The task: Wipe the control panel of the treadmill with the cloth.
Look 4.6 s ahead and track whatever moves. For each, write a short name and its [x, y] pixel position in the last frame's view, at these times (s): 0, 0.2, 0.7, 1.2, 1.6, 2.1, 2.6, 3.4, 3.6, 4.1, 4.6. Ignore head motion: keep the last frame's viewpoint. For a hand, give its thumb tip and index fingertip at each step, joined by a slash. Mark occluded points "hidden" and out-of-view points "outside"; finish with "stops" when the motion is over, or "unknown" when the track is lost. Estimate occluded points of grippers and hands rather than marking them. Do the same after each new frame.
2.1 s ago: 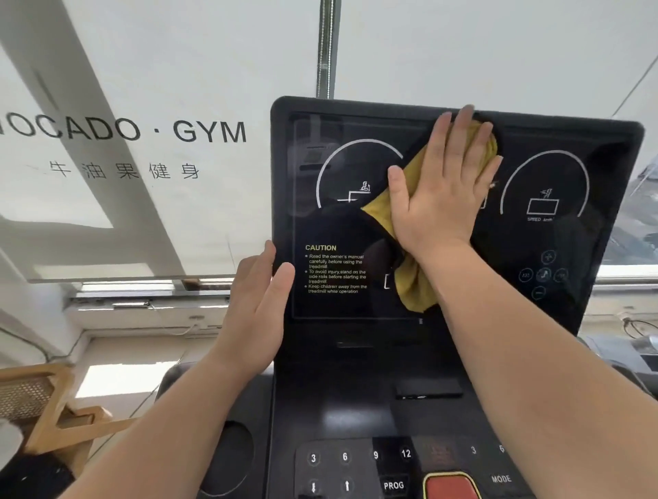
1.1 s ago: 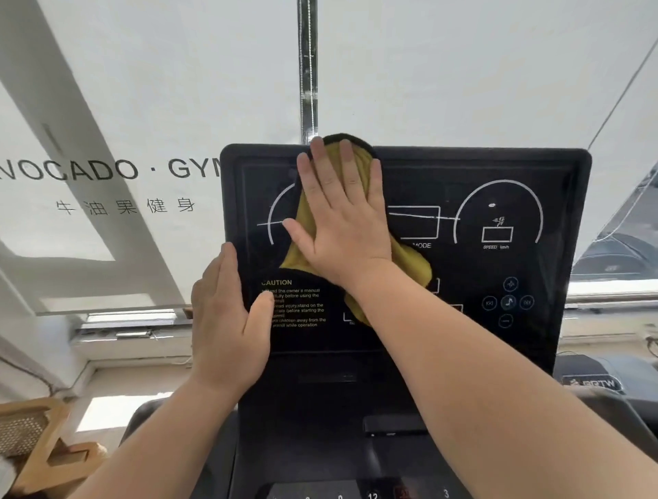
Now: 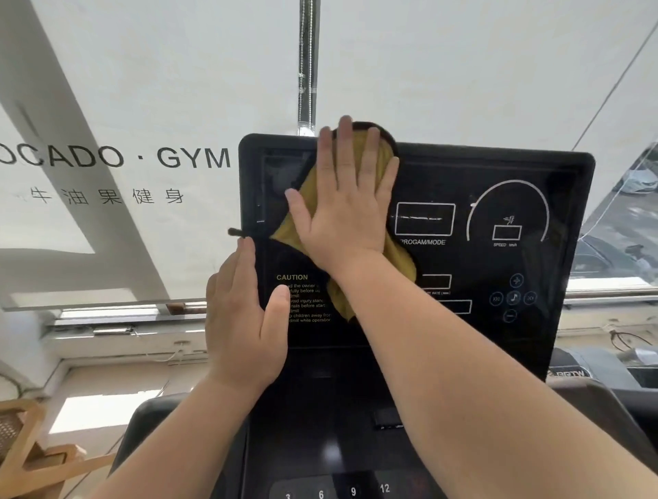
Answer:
yellow and dark gray cleaning cloth: [347, 218] [328, 232] [482, 232] [505, 260] [519, 240] [552, 232] [538, 313] [541, 277] [552, 237] [532, 359] [513, 343]
left hand: [275, 285]/[247, 240] [288, 289]/[252, 240] [372, 327]/[357, 277] [420, 343]/[400, 289] [431, 347]/[397, 295] [432, 342]/[401, 289] [422, 345]/[398, 289] [427, 342]/[399, 291] [424, 344]/[400, 290] [410, 345]/[395, 291] [409, 349]/[397, 290]
right hand: [295, 188]/[333, 131] [271, 240]/[265, 176] [462, 188]/[513, 153] [451, 260]/[462, 203] [456, 220]/[486, 165] [507, 221]/[530, 163] [489, 321]/[487, 270] [497, 289]/[508, 232] [507, 232]/[539, 175] [477, 361]/[484, 309] [444, 345]/[474, 291]

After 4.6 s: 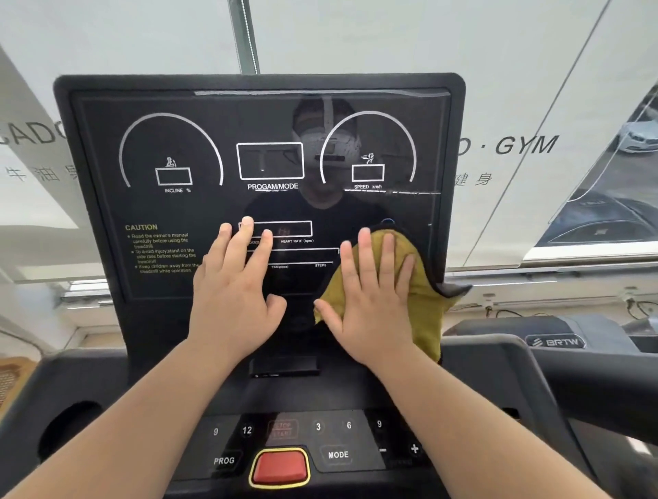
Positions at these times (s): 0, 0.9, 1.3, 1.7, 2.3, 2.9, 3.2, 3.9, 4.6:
yellow and dark gray cleaning cloth: [391, 293] [394, 353] [344, 362] [344, 368] [252, 376] [206, 369] [224, 278] [224, 267] [217, 229]
left hand: [269, 299]/[263, 240] [236, 376]/[230, 329] [220, 383]/[221, 335] [208, 386]/[210, 335] [151, 381]/[150, 326] [118, 370]/[120, 311] [114, 342]/[112, 281] [71, 313]/[91, 269] [72, 285]/[100, 247]
right hand: [322, 297]/[352, 240] [361, 357]/[375, 312] [246, 367]/[278, 319] [332, 346]/[360, 320] [187, 370]/[216, 320] [133, 363]/[172, 304] [188, 260]/[229, 211] [186, 264]/[224, 198] [179, 246]/[163, 179]

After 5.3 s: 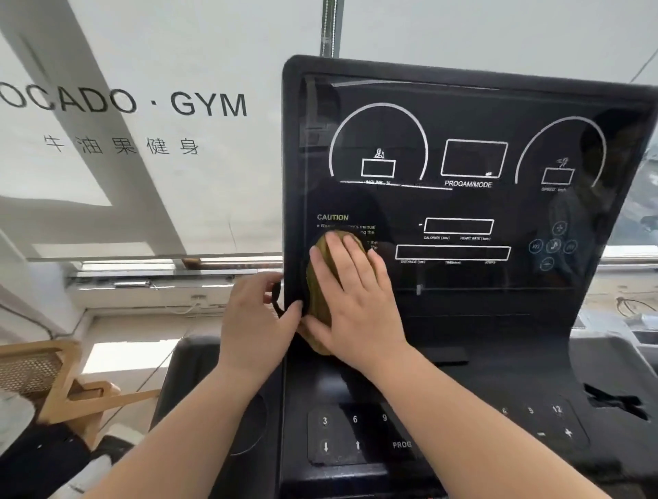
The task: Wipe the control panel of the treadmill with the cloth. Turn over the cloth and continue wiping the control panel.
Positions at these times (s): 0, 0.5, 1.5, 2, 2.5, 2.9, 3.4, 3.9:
yellow and dark gray cleaning cloth: [337, 291] [352, 339] [339, 444] [348, 450] [351, 460] [364, 439] [356, 425] [354, 421]
left hand: [296, 303]/[287, 276] [313, 344]/[306, 331] outside/[280, 498] [325, 412]/[322, 391] [364, 397]/[359, 390] [329, 390]/[311, 387] [286, 385]/[286, 361] [268, 400]/[273, 367]
right hand: [306, 311]/[319, 250] [354, 291]/[355, 289] [402, 479]/[407, 468] [374, 380]/[383, 378] [387, 385]/[386, 382] [413, 358]/[403, 355] [290, 448]/[318, 375] [286, 425]/[324, 351]

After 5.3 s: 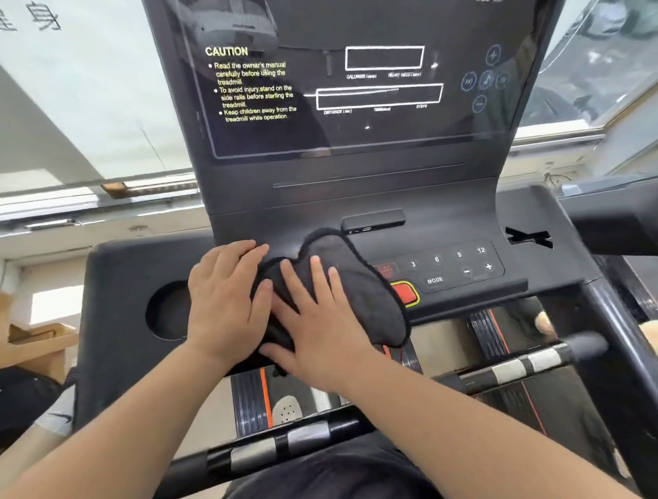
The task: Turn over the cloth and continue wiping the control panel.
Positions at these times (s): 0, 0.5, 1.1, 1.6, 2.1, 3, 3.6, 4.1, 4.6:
yellow and dark gray cleaning cloth: [334, 293] [444, 265] [490, 249] [497, 251] [489, 156] [487, 101] [495, 37] outside [467, 109]
left hand: [263, 279]/[261, 251] [319, 284]/[309, 271] [379, 271]/[359, 249] [399, 249]/[380, 213] [421, 178]/[408, 127] [421, 131]/[397, 87] [416, 124]/[382, 82] [406, 142]/[371, 99] [393, 155]/[365, 111]
right hand: [264, 343]/[269, 284] [409, 245]/[446, 222] [450, 233]/[478, 193] [459, 246]/[474, 197] [455, 159]/[473, 99] [450, 147]/[433, 93] [444, 87]/[438, 3] outside [431, 155]/[408, 103]

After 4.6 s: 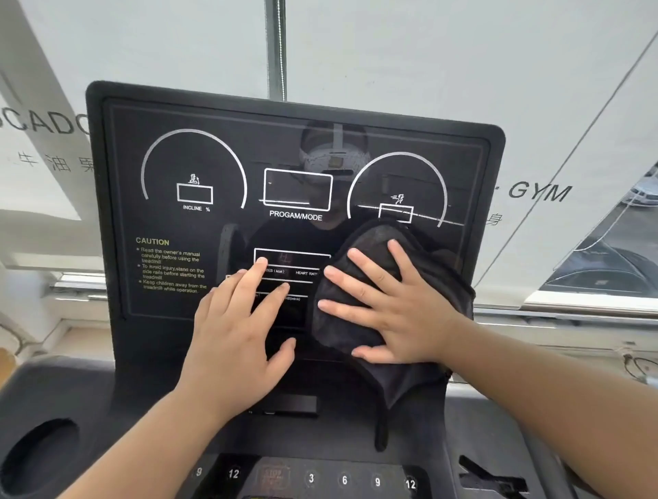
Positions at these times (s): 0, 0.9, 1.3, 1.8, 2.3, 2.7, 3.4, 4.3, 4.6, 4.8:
yellow and dark gray cleaning cloth: [391, 307] [442, 219] [340, 215] [367, 203] [270, 200] [227, 164] [223, 174] [225, 283] [199, 311] [313, 320]
left hand: [289, 343]/[278, 293] [284, 339]/[271, 293] [254, 332]/[251, 288] [157, 311]/[158, 267] [126, 303]/[125, 246] [96, 300]/[106, 233] [11, 279]/[55, 223] [76, 304]/[99, 259] [123, 335]/[122, 283] [142, 349]/[138, 294]
right hand: [354, 343]/[325, 293] [379, 219]/[429, 146] [270, 215]/[304, 136] [306, 168]/[382, 116] [217, 197]/[236, 134] [162, 130]/[218, 77] [171, 144]/[205, 91] [177, 253]/[227, 210] [159, 313]/[164, 257] [268, 302]/[307, 250]

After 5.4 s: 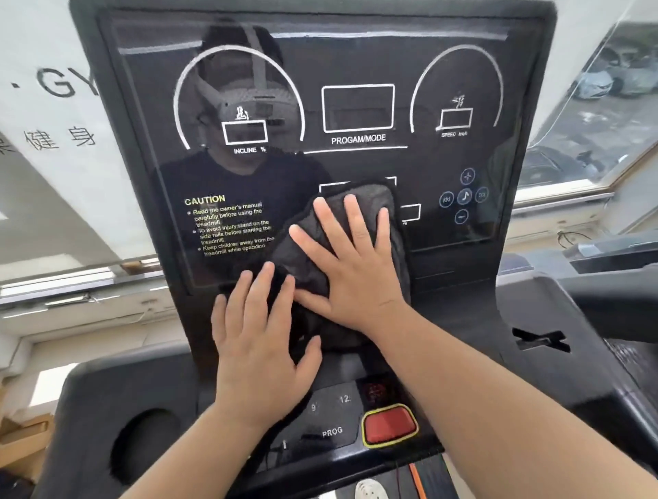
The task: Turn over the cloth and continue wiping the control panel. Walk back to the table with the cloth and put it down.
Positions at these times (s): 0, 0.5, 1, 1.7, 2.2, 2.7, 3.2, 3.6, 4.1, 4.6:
yellow and dark gray cleaning cloth: [344, 262] [421, 258] [481, 249] [488, 249] [475, 232] [480, 338] [501, 384] [497, 390] outside outside
left hand: [311, 337]/[285, 283] [342, 365]/[322, 315] [377, 354]/[349, 307] [377, 342]/[350, 308] [404, 321]/[379, 287] [469, 361]/[439, 346] [481, 396]/[442, 370] [476, 385]/[442, 349] outside/[595, 465] outside
right hand: [292, 285]/[297, 224] [353, 259]/[405, 193] [437, 248]/[461, 194] [434, 258]/[453, 198] [426, 236]/[456, 177] [451, 359]/[444, 309] [512, 350]/[512, 310] [517, 346]/[518, 343] outside unknown

